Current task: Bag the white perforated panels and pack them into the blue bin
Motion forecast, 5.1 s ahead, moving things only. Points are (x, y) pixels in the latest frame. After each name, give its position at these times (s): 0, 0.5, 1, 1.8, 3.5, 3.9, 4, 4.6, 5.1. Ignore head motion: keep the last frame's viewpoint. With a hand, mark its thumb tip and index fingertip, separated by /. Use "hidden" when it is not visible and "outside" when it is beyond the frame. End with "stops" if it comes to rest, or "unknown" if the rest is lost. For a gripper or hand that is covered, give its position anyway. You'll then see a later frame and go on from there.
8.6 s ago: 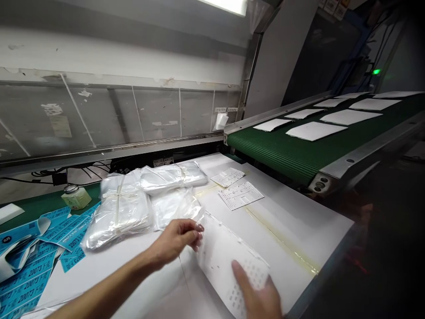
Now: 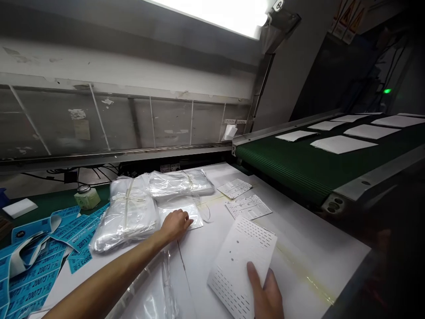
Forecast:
white perforated panels: (242, 264) (239, 265) (240, 268) (237, 265) (189, 239) (190, 238) (194, 231) (211, 271) (209, 264)
clear plastic bag: (183, 215) (184, 214) (188, 214) (186, 215) (182, 209) (186, 212) (191, 217) (216, 248) (205, 271)
left hand: (192, 217)/(189, 222) (189, 216)/(187, 223) (189, 216)/(189, 221) (188, 213)/(185, 217) (189, 208)/(188, 212) (201, 227)/(204, 226) (200, 234)/(201, 223) (199, 284)/(206, 262) (206, 251)/(204, 231)
right hand: (250, 261)/(251, 260) (249, 261)/(247, 259) (249, 261)/(246, 259) (249, 259)/(246, 252) (197, 228)/(200, 218) (199, 224)/(206, 211) (204, 230)/(205, 219) (240, 295)/(249, 248) (212, 305)/(220, 269)

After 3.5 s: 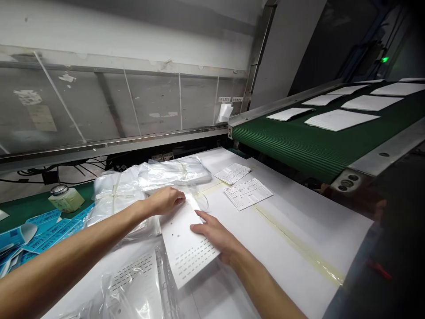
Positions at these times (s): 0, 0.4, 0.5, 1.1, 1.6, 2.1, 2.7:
white perforated panels: (186, 237) (187, 237) (190, 230) (214, 278) (211, 267) (194, 316) outside
clear plastic bag: (176, 204) (179, 208) (186, 215) (218, 248) (208, 272) (196, 315) outside
left hand: (184, 201)/(184, 206) (199, 223)/(203, 221) (197, 234)/(199, 219) (200, 296)/(206, 266) (206, 258)/(202, 229) (189, 272)/(198, 281) outside/(104, 305)
right hand: (194, 224)/(198, 211) (196, 220)/(204, 203) (203, 228)/(203, 213) (252, 308)/(257, 244) (217, 311)/(224, 267) outside outside/(158, 292)

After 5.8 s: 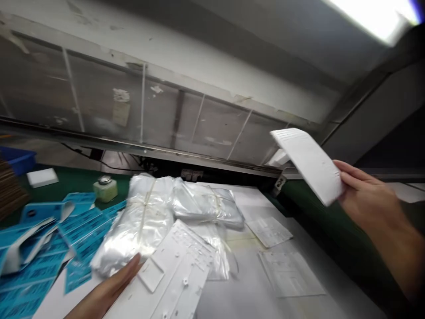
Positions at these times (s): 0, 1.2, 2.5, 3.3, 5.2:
white perforated panels: (307, 165) outside outside hidden outside
clear plastic bag: (214, 248) (214, 248) (211, 259) (208, 263) (197, 259)
left hand: (137, 263)/(163, 271) outside (213, 272)/(212, 276) (219, 266)/(212, 264) (207, 248)/(207, 246)
right hand: (332, 177)/(325, 166) outside outside unknown

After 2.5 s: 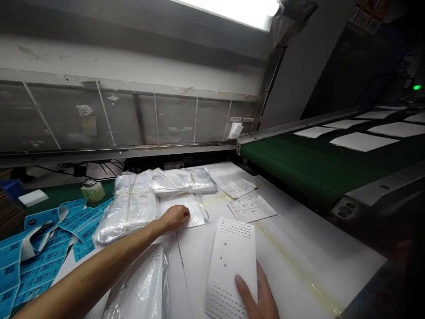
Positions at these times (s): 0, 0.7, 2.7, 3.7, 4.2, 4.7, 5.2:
white perforated panels: (232, 270) hidden (201, 242) (193, 253) (200, 255) (200, 249) (189, 238)
clear plastic bag: (186, 211) (183, 213) (173, 213) (180, 208) (183, 209) (184, 207) (186, 205)
left hand: (188, 217)/(188, 221) (191, 211)/(187, 213) (179, 202)/(180, 202) (185, 216)/(185, 217) (183, 216)/(183, 217) (182, 207)/(185, 208) (182, 205)/(185, 206)

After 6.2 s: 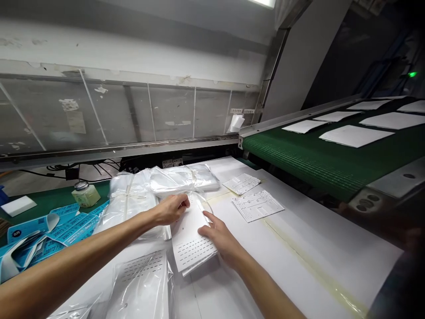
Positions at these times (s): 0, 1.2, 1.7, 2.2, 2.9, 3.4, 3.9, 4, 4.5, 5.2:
white perforated panels: (193, 235) (206, 279) (214, 266) (237, 265) (235, 267) (252, 272) (253, 281) (251, 277) (253, 273) (250, 268)
clear plastic bag: (188, 209) (191, 227) (194, 223) (214, 223) (240, 229) (261, 249) (256, 249) (262, 255) (255, 251) (256, 246)
left hand: (187, 206)/(188, 208) (202, 241)/(205, 245) (195, 225)/(195, 226) (197, 217)/(194, 206) (232, 253)/(235, 233) (236, 262)/(236, 223) (235, 275)/(239, 244) (247, 278)/(249, 248) (240, 247)/(254, 237) (248, 279)/(252, 245)
right hand: (200, 228)/(205, 212) (216, 243)/(216, 233) (208, 222)/(207, 233) (233, 233)/(228, 239) (250, 260)/(241, 255) (265, 269)/(258, 255) (259, 282)/(255, 268) (253, 287)/(252, 274) (273, 257)/(273, 235) (253, 300)/(250, 274)

